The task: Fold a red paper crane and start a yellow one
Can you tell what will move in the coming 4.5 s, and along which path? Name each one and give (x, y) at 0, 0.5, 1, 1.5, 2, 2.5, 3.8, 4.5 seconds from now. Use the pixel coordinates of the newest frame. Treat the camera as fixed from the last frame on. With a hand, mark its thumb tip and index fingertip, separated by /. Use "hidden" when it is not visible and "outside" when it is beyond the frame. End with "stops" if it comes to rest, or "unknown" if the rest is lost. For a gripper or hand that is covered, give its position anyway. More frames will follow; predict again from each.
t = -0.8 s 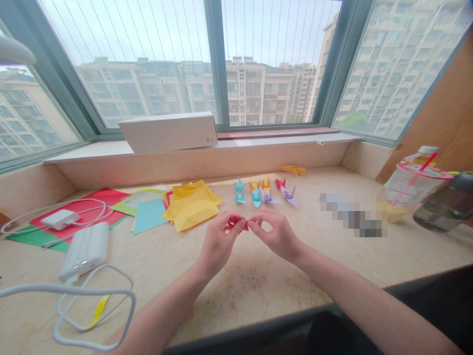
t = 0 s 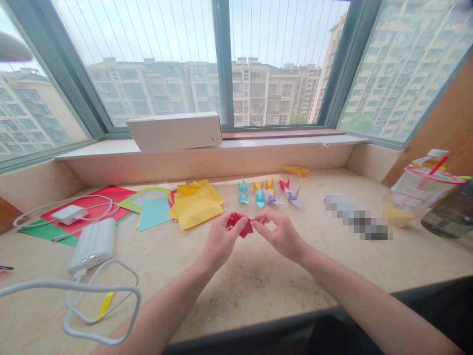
red paper crane: (241, 224) (246, 229) (246, 229) (244, 229) (247, 223) (249, 222) (253, 230) (248, 220)
left hand: (249, 218)/(250, 225) (252, 218)/(251, 226) (252, 220)/(250, 226) (253, 222)/(252, 230) (253, 221)/(248, 215) (254, 225)/(255, 224) (255, 225)/(258, 227) (251, 221)/(252, 225)

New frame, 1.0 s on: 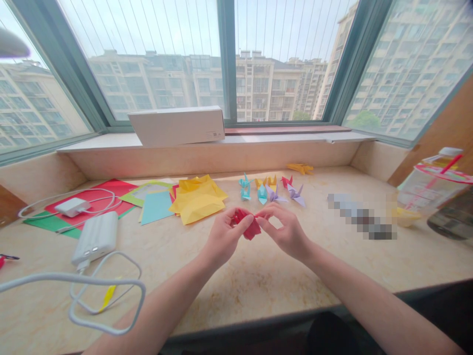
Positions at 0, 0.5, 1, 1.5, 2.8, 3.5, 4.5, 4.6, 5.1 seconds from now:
red paper crane: (248, 225) (247, 225) (250, 219) (252, 218) (255, 226) (250, 216) (253, 207) stops
left hand: (255, 216)/(253, 222) (256, 218)/(254, 226) (256, 218)/(251, 211) (257, 221)/(257, 220) (258, 221)/(260, 223) (254, 217)/(254, 221) (254, 215)/(255, 216) (253, 214)/(255, 219) (261, 224)/(252, 208)

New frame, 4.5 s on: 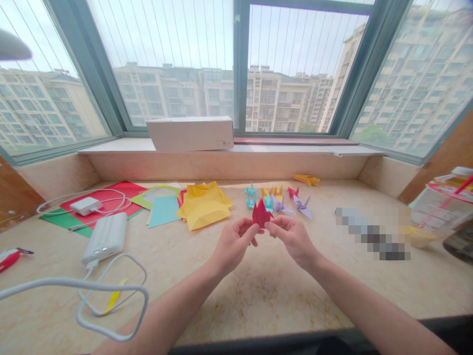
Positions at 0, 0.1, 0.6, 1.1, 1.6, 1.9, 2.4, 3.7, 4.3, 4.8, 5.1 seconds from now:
left hand: (262, 224)/(263, 226) (262, 224)/(262, 229) (269, 235)/(259, 218) (264, 228)/(263, 228) (259, 226)/(259, 225) (259, 226)/(258, 225) stops
right hand: (265, 225)/(267, 232) (265, 226)/(268, 233) (263, 231)/(260, 229) (262, 228)/(260, 218) (268, 220)/(266, 217) stops

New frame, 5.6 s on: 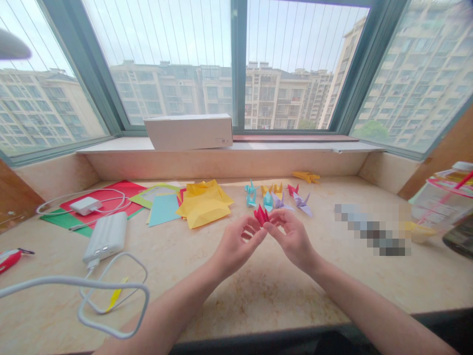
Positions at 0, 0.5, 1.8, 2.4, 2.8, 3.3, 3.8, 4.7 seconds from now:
red paper crane: (262, 217) (257, 224) (273, 214) (270, 218) (266, 223) (267, 222) (272, 223) (274, 223)
left hand: (267, 230)/(261, 231) (255, 222)/(266, 233) (264, 232)/(268, 243) (264, 233)/(264, 241) (267, 232)/(268, 240) (268, 232)/(270, 236) (271, 236)/(273, 241) (272, 238)/(275, 242)
right hand: (265, 224)/(267, 220) (261, 233)/(255, 217) (280, 207)/(277, 211) (276, 211)/(277, 215) (271, 216)/(266, 219) (272, 217)/(269, 219) (278, 211)/(274, 219) (281, 208)/(276, 215)

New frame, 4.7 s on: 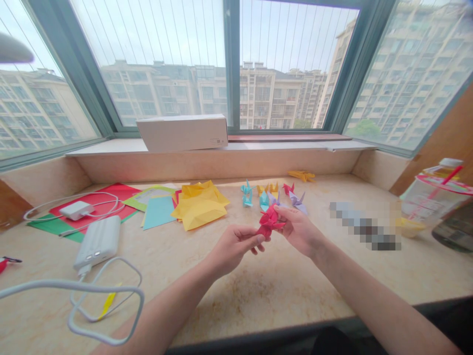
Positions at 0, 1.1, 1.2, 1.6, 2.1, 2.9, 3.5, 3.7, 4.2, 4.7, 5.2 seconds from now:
red paper crane: (270, 223) (264, 216) (263, 217) (255, 220) (251, 218) (257, 214) (254, 220) (255, 219) (255, 213) (253, 213) (256, 228)
left hand: (268, 238)/(271, 242) (250, 218)/(252, 223) (254, 223)/(247, 217) (259, 228)/(247, 215) (254, 226)/(247, 218) (243, 219)/(256, 213) (248, 216)/(250, 213) (246, 214)/(249, 213) (240, 210)/(244, 209) (248, 217)/(246, 214) (253, 224)/(254, 228)
right hand: (276, 207)/(271, 214) (269, 212)/(266, 214) (269, 213)/(265, 216) (262, 225)/(259, 228) (265, 218)/(263, 240) (265, 218)/(262, 227) (264, 223)/(264, 234) (267, 221)/(267, 234) (270, 218)/(264, 226) (262, 226)/(254, 227) (271, 216)/(262, 212)

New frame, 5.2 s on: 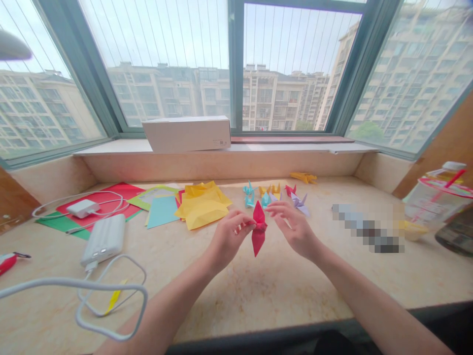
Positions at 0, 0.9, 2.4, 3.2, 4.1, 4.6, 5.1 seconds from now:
red paper crane: (259, 228) (261, 225) (260, 225) (264, 223) (269, 226) (256, 210) (261, 217)
left hand: (255, 224)/(256, 228) (254, 225)/(257, 225) (255, 224)/(250, 218) (268, 237)/(267, 241) (271, 242)/(271, 244) (258, 221)/(259, 224) (256, 220)/(261, 232)
right hand: (274, 216)/(264, 212) (268, 226)/(259, 214) (266, 221)/(264, 222) (270, 214)/(267, 215) (273, 214)/(268, 205) (274, 211)/(273, 206) (268, 217)/(266, 217)

